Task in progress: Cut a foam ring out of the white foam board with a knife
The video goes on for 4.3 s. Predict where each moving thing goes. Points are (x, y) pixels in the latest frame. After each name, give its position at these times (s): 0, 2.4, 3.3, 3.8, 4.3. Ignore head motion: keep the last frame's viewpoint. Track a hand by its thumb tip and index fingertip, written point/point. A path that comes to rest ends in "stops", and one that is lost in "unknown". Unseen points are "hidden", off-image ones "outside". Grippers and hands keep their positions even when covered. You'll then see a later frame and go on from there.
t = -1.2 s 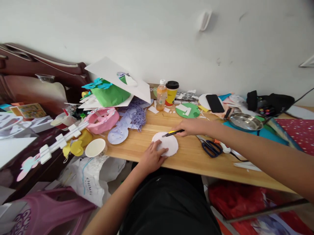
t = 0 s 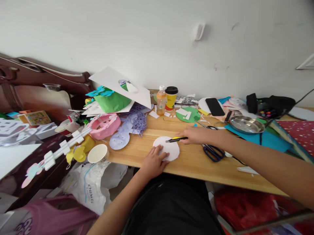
left hand: (168, 162)/(169, 155) (172, 163)/(173, 154) (171, 162)/(173, 154) (171, 162)/(172, 153) (174, 160)/(174, 152)

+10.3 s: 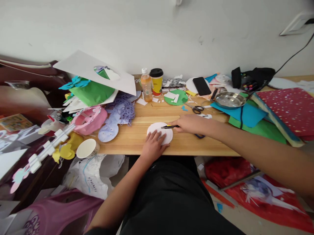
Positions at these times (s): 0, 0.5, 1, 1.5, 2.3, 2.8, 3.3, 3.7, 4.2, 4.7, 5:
left hand: (168, 145)/(166, 134) (162, 146)/(162, 136) (163, 144)/(162, 134) (164, 147)/(162, 135) (163, 149)/(159, 135) (163, 148)/(159, 135) (163, 145)/(159, 134) (164, 145)/(159, 134) (165, 144)/(160, 134) (161, 146)/(160, 133) (161, 145)/(159, 133)

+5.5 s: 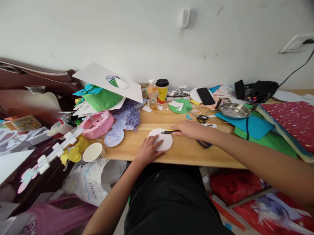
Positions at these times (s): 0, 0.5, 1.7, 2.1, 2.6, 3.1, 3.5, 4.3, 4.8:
round white foam board: (160, 140) (160, 140) (162, 144) (157, 138) (154, 122) (159, 127) (159, 127) (160, 126) (160, 125)
yellow and black utility knife: (172, 132) (172, 136) (178, 134) (173, 129) (176, 129) (180, 129) stops
left hand: (165, 153)/(164, 141) (164, 152)/(163, 140) (160, 143)/(158, 130) (155, 138)/(145, 122) (151, 122)/(150, 119) (155, 125)/(154, 121) (158, 127)/(152, 124) (157, 127)/(149, 123) (159, 128)/(150, 121)
right hand: (174, 134)/(169, 131) (175, 140)/(171, 134) (178, 140)/(180, 134) (174, 132)/(173, 128) (168, 118)/(167, 115) (161, 128)/(161, 126) (162, 127)/(167, 122) stops

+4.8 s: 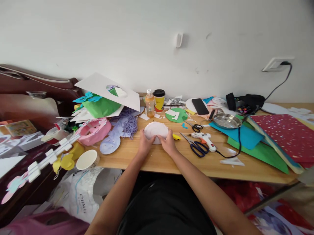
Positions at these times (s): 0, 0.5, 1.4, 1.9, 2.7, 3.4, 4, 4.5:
right hand: (159, 135)/(164, 131) (158, 135)/(164, 130) (157, 137)/(162, 133) (157, 136)/(163, 133) (156, 132)/(163, 130) (155, 132)/(162, 130) (155, 133)/(162, 125) (154, 133)/(161, 128)

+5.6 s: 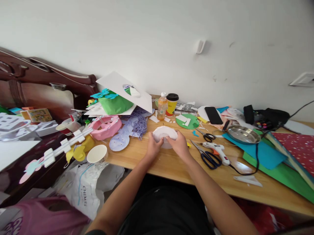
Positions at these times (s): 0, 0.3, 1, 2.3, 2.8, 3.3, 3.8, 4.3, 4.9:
round white foam board: (165, 136) (165, 136) (165, 136) (167, 140) (169, 141) (170, 143) (171, 143) (171, 143) (169, 148)
left hand: (163, 138)/(157, 135) (163, 138)/(156, 135) (164, 139)/(157, 135) (162, 141)/(164, 133) (164, 140)/(165, 135) (165, 141)/(167, 136) (165, 139)/(168, 136) (164, 138)/(169, 137) (162, 138)/(169, 140)
right hand: (167, 136)/(171, 132) (166, 136)/(171, 133) (167, 136)/(171, 135) (169, 146)/(166, 138) (172, 149)/(165, 143) (174, 149)/(166, 144) (175, 150)/(167, 145) (178, 151)/(168, 146) (176, 140)/(169, 139)

